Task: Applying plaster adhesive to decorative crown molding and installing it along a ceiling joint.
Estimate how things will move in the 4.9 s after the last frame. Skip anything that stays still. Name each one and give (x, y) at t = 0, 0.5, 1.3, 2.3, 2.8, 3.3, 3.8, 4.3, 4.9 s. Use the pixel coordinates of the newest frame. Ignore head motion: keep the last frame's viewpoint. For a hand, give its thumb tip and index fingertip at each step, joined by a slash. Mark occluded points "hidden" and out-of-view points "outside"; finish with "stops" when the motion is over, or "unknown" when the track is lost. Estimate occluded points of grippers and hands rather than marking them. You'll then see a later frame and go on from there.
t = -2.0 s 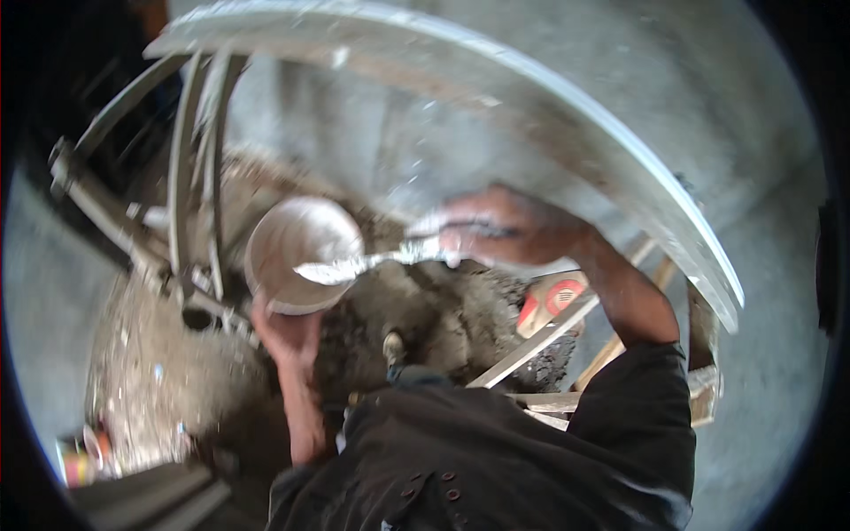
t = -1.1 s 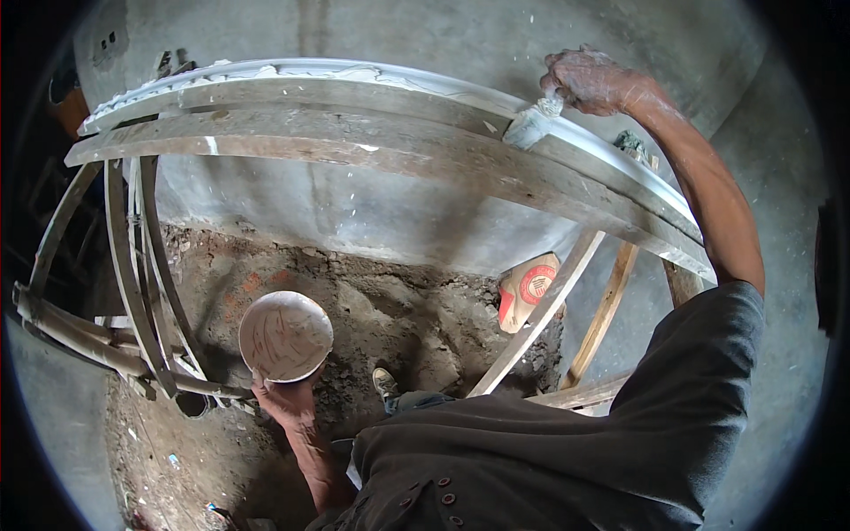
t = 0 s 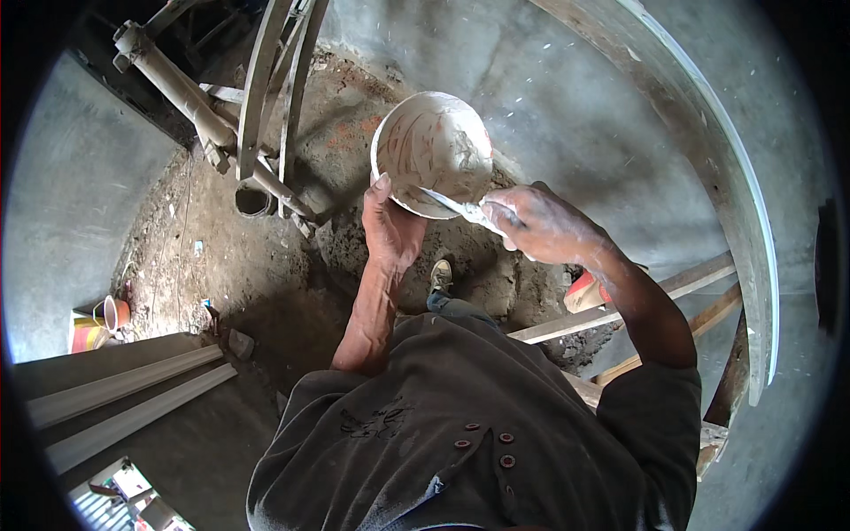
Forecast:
round plaster-coated bowl: (432, 154) (431, 152) (440, 180) (448, 160) (427, 173) (448, 149) (417, 174) (412, 157) (415, 151)
plaster-covered putty knife: (467, 210) (470, 215) (761, 152) (780, 205) (772, 217) (617, 172) (455, 222) (461, 222) outside
left hand: (382, 178)/(403, 146) (379, 166)/(407, 142) (389, 188)/(411, 171) (394, 168)/(419, 154) (375, 180)/(399, 165) (394, 164)/(418, 135) (372, 192)/(393, 166) (362, 183)/(386, 162) (370, 167)/(390, 150)
right hand: (487, 214)/(489, 211) (490, 226)/(483, 221) (789, 163)/(788, 142) (798, 244)/(800, 226) (781, 249)/(782, 238) (637, 200)/(629, 164) (475, 226)/(472, 220) (494, 212)/(483, 222) outside

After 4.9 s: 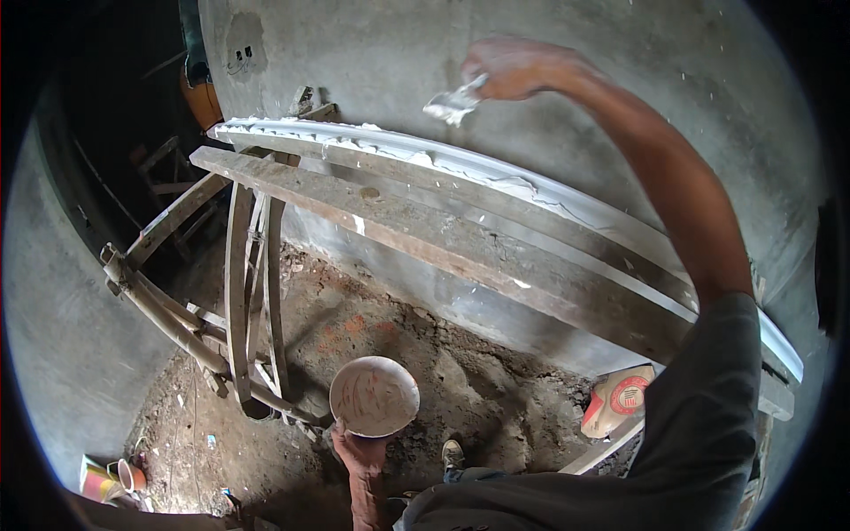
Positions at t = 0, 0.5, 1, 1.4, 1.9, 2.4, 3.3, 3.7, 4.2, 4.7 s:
round plaster-coated bowl: (375, 397) (360, 408) (366, 375) (351, 396) (344, 396) (362, 406) (375, 403) (370, 403) (399, 391) (378, 401)
plaster-covered putty knife: (461, 98) (491, 146) (536, 161) (363, 424) (371, 449) (582, 118) (621, 196) (543, 272) (419, 369) (404, 455)
left hand: (338, 423)/(355, 397) (328, 433)/(342, 408) (322, 403)/(343, 375) (316, 423)/(339, 392) (305, 424)/(326, 395) (320, 430)/(342, 406) (335, 424)/(352, 401) (330, 423)/(350, 400) (355, 419)/(379, 380) (342, 423)/(359, 395)
right hand: (481, 95)/(489, 86) (500, 141)/(512, 134) (556, 187)/(556, 159) (383, 431)/(372, 422) (394, 458)/(399, 450) (615, 115)/(613, 89) (632, 194)/(632, 190) (708, 219)/(712, 209) (439, 399)/(431, 377) (433, 465)/(427, 449)

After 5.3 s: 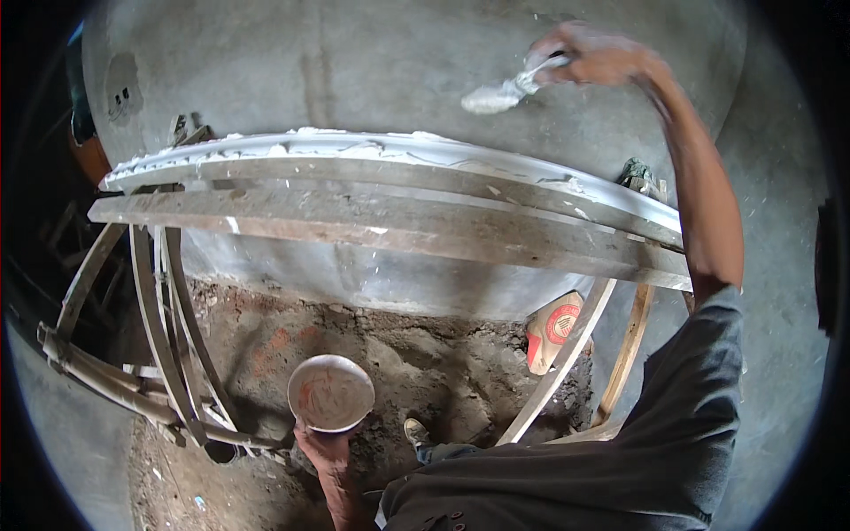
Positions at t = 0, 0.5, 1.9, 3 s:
plaster-covered putty knife: (515, 88) (534, 140) (360, 414) (627, 161)
right hand: (543, 83)/(542, 62) (546, 130)/(544, 127) (384, 421)/(375, 408) (662, 154)/(647, 135)

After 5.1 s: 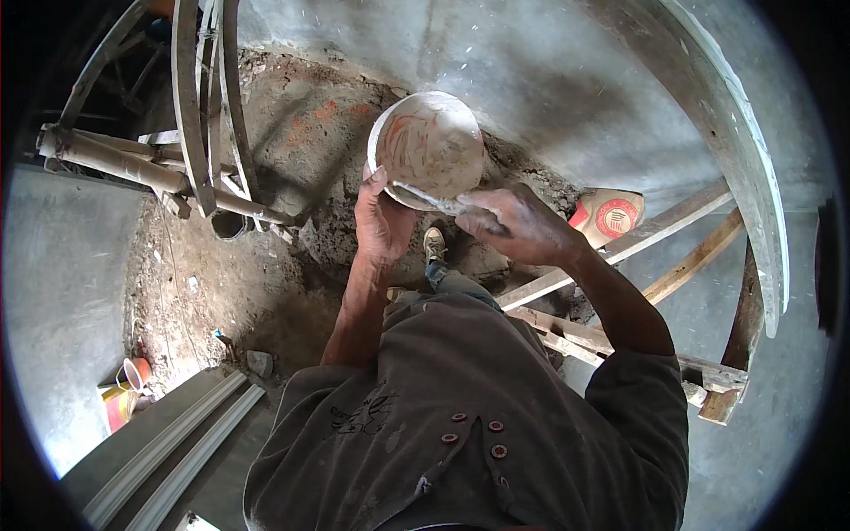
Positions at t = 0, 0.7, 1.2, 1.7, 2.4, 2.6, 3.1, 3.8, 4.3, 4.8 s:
round plaster-coated bowl: (425, 150) (423, 143) (420, 168) (431, 167) (487, 131) (487, 127) (454, 159) (451, 144) (434, 178) (436, 165)
plaster-covered putty knife: (445, 206) (586, 179) (793, 142) (779, 174) (782, 215) (782, 237) (490, 208) (532, 206) (810, 244) (791, 238)
left hand: (380, 171)/(399, 143) (377, 160)/(402, 139) (379, 178)/(400, 161) (385, 176)/(403, 160) (466, 160)/(454, 135) (424, 146)/(444, 120) (410, 182)/(426, 151) (389, 160)/(420, 139) (390, 177)/(413, 168) (396, 164)/(412, 159)
right hand: (473, 220)/(469, 200) (649, 225)/(623, 196) unknown

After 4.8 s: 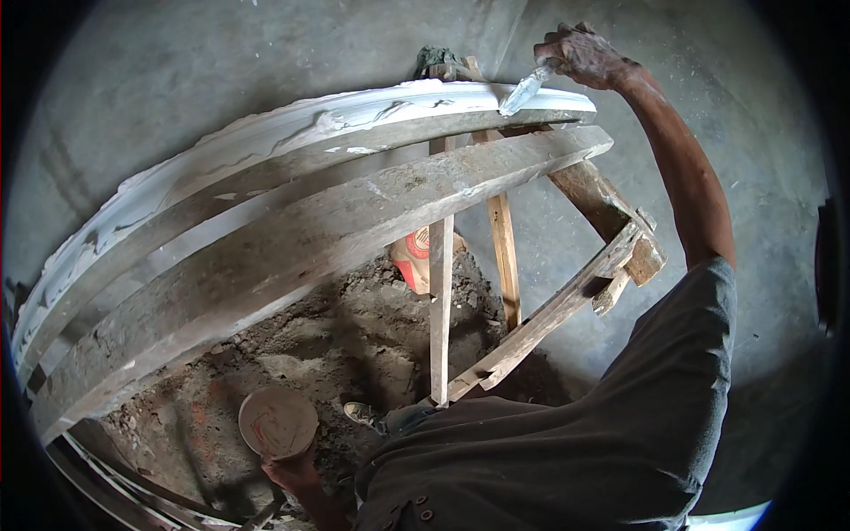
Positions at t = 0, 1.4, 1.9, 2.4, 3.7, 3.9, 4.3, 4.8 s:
round plaster-coated bowl: (278, 422) (289, 410) (354, 429) (563, 260) (594, 109) (580, 92) (557, 56) (542, 51)
plaster-covered putty knife: (529, 86) hidden hidden (667, 187) (660, 240) (656, 149) (590, 87) (607, 102)
left hand: (260, 457)/(265, 433) (264, 437)/(270, 413) (318, 460)/(326, 431) (501, 282)/(513, 245) (588, 107)/(575, 109) (573, 92)/(562, 88) (564, 50)/(527, 57) (549, 47)/(514, 61)

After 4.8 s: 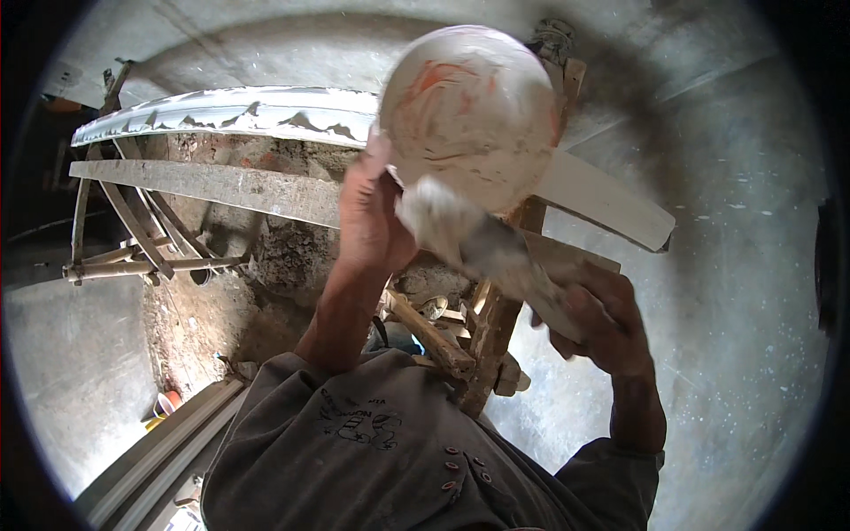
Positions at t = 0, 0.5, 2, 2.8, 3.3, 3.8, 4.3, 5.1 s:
round plaster-coated bowl: (467, 121) (239, 131) (409, 87) (367, 75) (362, 89) (395, 80) (525, 95) (456, 80)
plaster-covered putty knife: (498, 256) (496, 110) (484, 133) (628, 133) (617, 178) (700, 194) (521, 141) (704, 228)
left hand: (378, 137)/(420, 116) (184, 201)/(203, 145) (326, 132)/(356, 87) (283, 112)/(315, 66) (284, 121)/(307, 83) (297, 120)/(336, 82) (455, 107)/(478, 75) (373, 93)/(404, 66)
right hand: (565, 296)/(539, 284) (519, 105)/(529, 108) (532, 165)/(517, 138) (673, 172)/(661, 146) (620, 176)/(633, 186) (703, 203)/(702, 200) (553, 189)/(542, 160) (704, 249)/(700, 222)

